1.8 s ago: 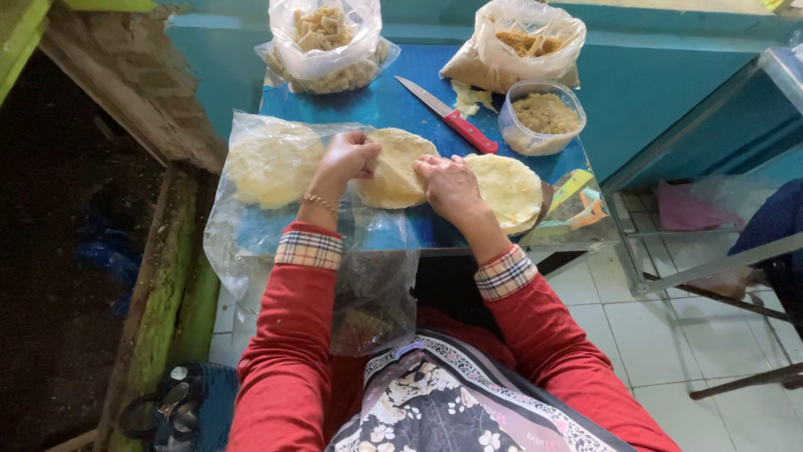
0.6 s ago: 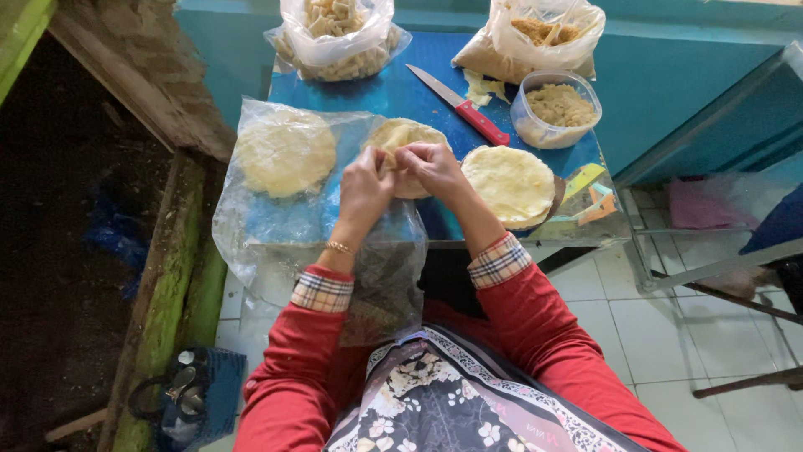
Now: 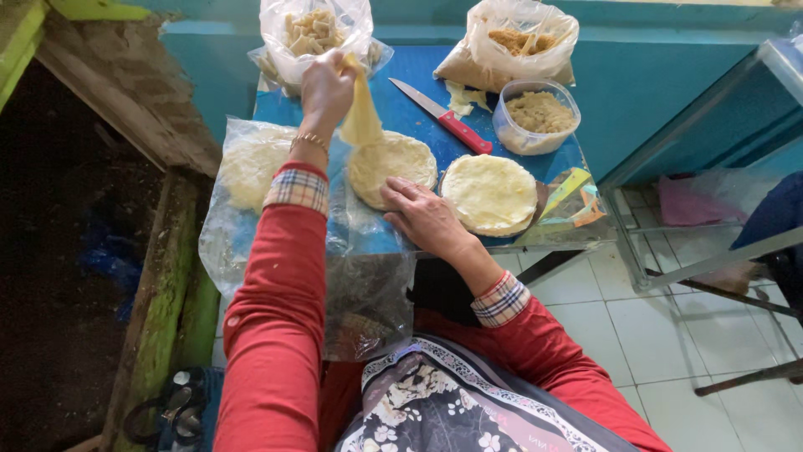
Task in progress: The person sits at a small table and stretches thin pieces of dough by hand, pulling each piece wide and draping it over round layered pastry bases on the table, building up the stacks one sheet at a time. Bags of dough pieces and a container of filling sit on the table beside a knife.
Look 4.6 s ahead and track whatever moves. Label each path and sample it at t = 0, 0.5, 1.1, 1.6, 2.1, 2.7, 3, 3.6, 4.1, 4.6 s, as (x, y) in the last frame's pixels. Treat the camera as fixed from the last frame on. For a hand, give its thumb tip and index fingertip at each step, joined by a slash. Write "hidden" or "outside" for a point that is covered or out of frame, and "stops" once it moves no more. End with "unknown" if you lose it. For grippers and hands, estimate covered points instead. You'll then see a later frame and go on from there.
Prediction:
thin round dough sheet: (360, 110) (380, 46) (474, 242) (476, 245) (476, 277) (484, 246) (485, 237) (483, 243) (450, 296) (447, 269)
left hand: (357, 54)/(350, 45) (371, 2)/outside (446, 248)/(457, 231) (418, 259)/(423, 256) (453, 279)/(455, 248) (446, 266)/(437, 237) (427, 262)/(437, 241) (450, 270)/(455, 243) (448, 275)/(453, 266) (458, 288)/(457, 263)
right hand: (388, 217)/(385, 189) (388, 218)/(385, 189) (509, 204)/(492, 194) (520, 211)/(512, 201) (490, 256)/(482, 252) (516, 199)/(497, 188) (506, 192)/(496, 175) (521, 208)/(512, 189) (469, 312)/(466, 277) (465, 276)/(471, 268)

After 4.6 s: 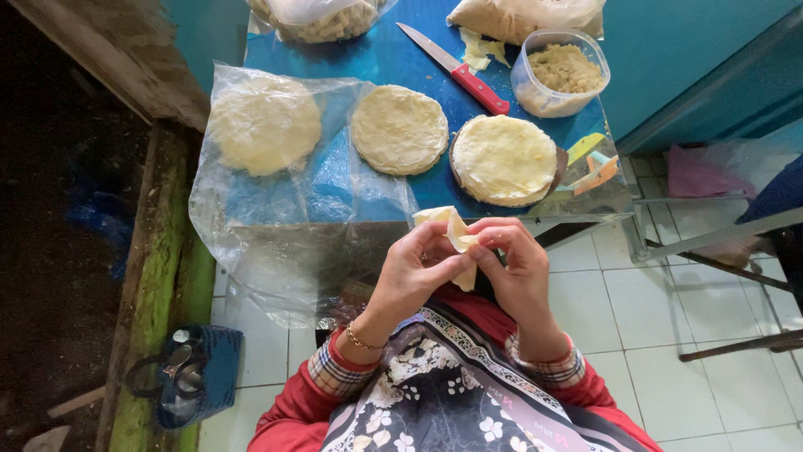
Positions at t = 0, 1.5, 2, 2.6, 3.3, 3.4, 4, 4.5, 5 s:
thin round dough sheet: (454, 239) (457, 241) (453, 260) (452, 250) (425, 247) (415, 239) (377, 228) (368, 239) (361, 233)
thin round dough sheet: hidden hidden hidden (474, 248) (475, 245) (479, 237) (518, 241) (539, 183) (516, 166)
left hand: (465, 259)/(464, 232) (447, 248)/(449, 242) (450, 237)/(453, 233) (431, 239)/(436, 237) (398, 222)/(403, 234) (383, 220)/(387, 230) (323, 194)/(333, 203) (338, 215)/(346, 221) (345, 216)/(351, 223)
right hand: (473, 247)/(479, 239) (465, 241)/(470, 229) (469, 244)/(472, 234) (489, 220)/(481, 222) (512, 226)/(504, 228) (519, 222)/(511, 224) (577, 210)/(560, 210) (568, 128)/(562, 140) (530, 135)/(529, 141)

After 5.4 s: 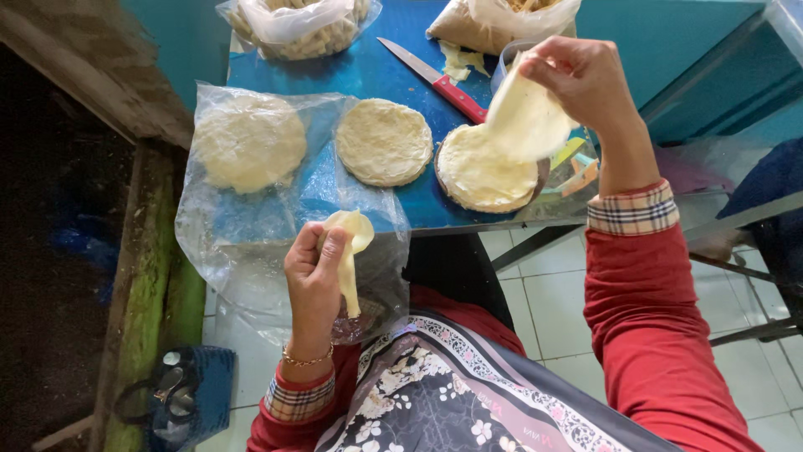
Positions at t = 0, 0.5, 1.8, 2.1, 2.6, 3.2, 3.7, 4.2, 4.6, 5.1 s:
thin round dough sheet: (350, 246) (353, 248) (464, 263) (484, 230) (492, 166) (493, 167) (497, 168) (480, 163) stops
thin round dough sheet: (527, 116) (484, 156) (489, 160) (489, 160) hidden hidden hidden hidden hidden hidden
left hand: (336, 231)/(342, 237) (345, 230)/(350, 236) (431, 230)/(441, 225) (449, 203)/(448, 203) (464, 124)/(458, 125) (460, 140)/(455, 123) (481, 184)/(481, 146) (418, 171)/(412, 147) (416, 161)/(407, 154) (412, 133)/(421, 129)
right hand: (521, 64)/(527, 63) (463, 175)/(472, 169) (489, 234)/(472, 225) (507, 207)/(499, 207) (504, 137)/(509, 134) (510, 149)/(530, 125) (505, 170)/(505, 145) (549, 169)/(556, 155) (495, 170)/(495, 162) (473, 159)/(473, 152)

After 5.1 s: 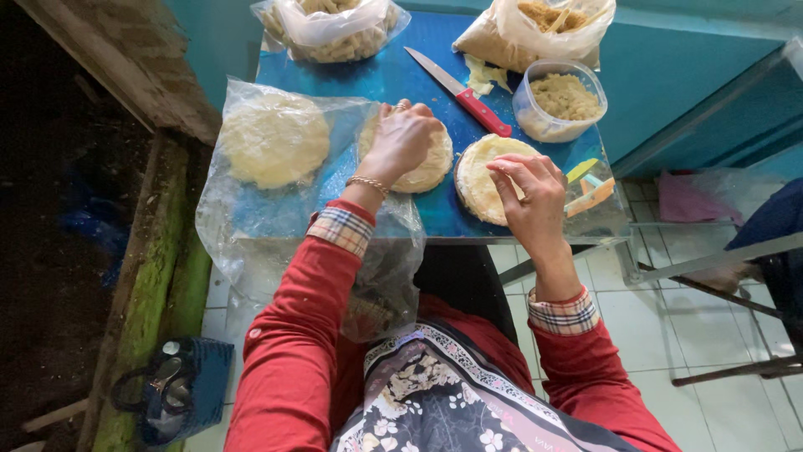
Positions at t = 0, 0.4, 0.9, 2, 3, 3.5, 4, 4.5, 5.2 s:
left hand: (430, 142)/(439, 139) (415, 133)/(422, 131) (413, 130)/(415, 129) (412, 102)/(416, 106) (423, 112)/(404, 119) (420, 110)/(406, 118) (404, 121)/(395, 129) (405, 122)/(400, 126) (388, 119)/(394, 119)
right hand: (491, 172)/(491, 165) (500, 186)/(498, 177) (499, 188)/(498, 178) (425, 120)/(430, 111) (423, 102)/(426, 98) (422, 102)/(424, 96) (421, 107)/(423, 96) (412, 153)/(418, 143) (424, 138)/(419, 129)

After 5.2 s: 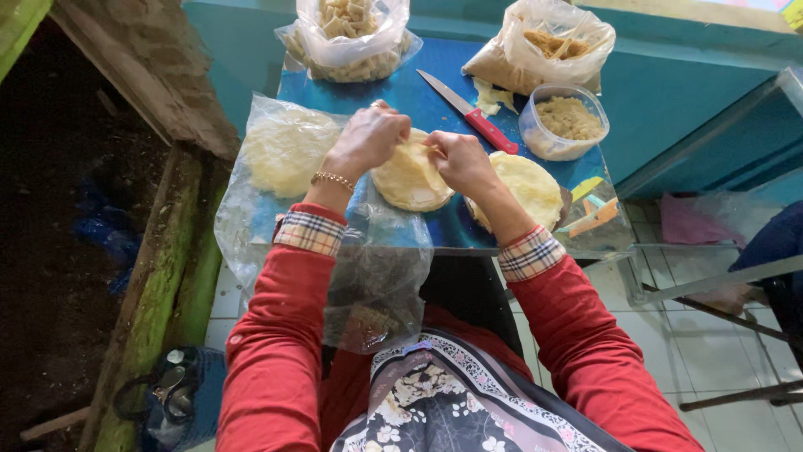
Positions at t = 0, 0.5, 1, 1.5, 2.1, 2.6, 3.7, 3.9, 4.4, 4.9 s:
thin round dough sheet: (413, 171) (412, 173) (419, 173) (426, 174) (423, 174) (412, 172) (422, 168) (420, 169) (419, 163) (464, 179)
left hand: (399, 136)/(405, 136) (407, 156)/(403, 135) (406, 156)/(405, 151) (425, 153)/(419, 151) (416, 146)/(412, 143) (379, 163)/(386, 139) (413, 157)/(403, 151) (405, 146)/(396, 144) (419, 156)/(398, 138) (450, 161)/(455, 160)
right hand: (433, 154)/(428, 146) (408, 153)/(411, 146) (432, 161)/(421, 151) (440, 157)/(435, 148) (435, 171)/(431, 150) (421, 161)/(422, 157) (412, 127)/(411, 126) (414, 127)/(414, 127) (426, 129)/(423, 129) (483, 160)/(483, 162)

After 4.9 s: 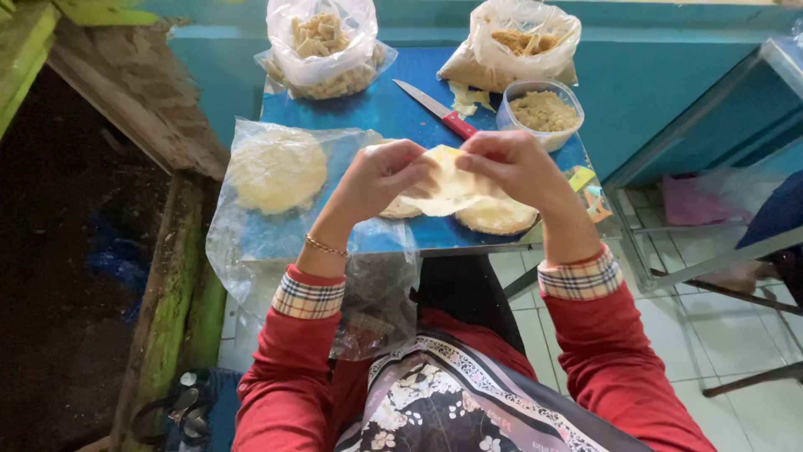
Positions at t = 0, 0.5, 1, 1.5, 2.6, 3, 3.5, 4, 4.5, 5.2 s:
thin round dough sheet: (444, 181) (478, 193) (504, 142) (496, 183) (494, 190) stops
left hand: (428, 164)/(434, 163) (461, 174)/(463, 175) (486, 119)/(486, 114) (466, 202)/(471, 200) (460, 219)/(467, 207) (443, 218)/(447, 209) (409, 214)/(404, 198) (401, 207)/(400, 195) (356, 183)/(355, 179) (356, 183)/(358, 178)
right hand: (461, 161)/(463, 163) (505, 193)/(498, 183) (535, 128)/(536, 119) (516, 220)/(507, 207) (520, 233)/(510, 215) (531, 223)/(527, 216) (507, 211)/(502, 204) (509, 229)/(506, 217) (399, 203)/(405, 200) (395, 209)/(399, 203)

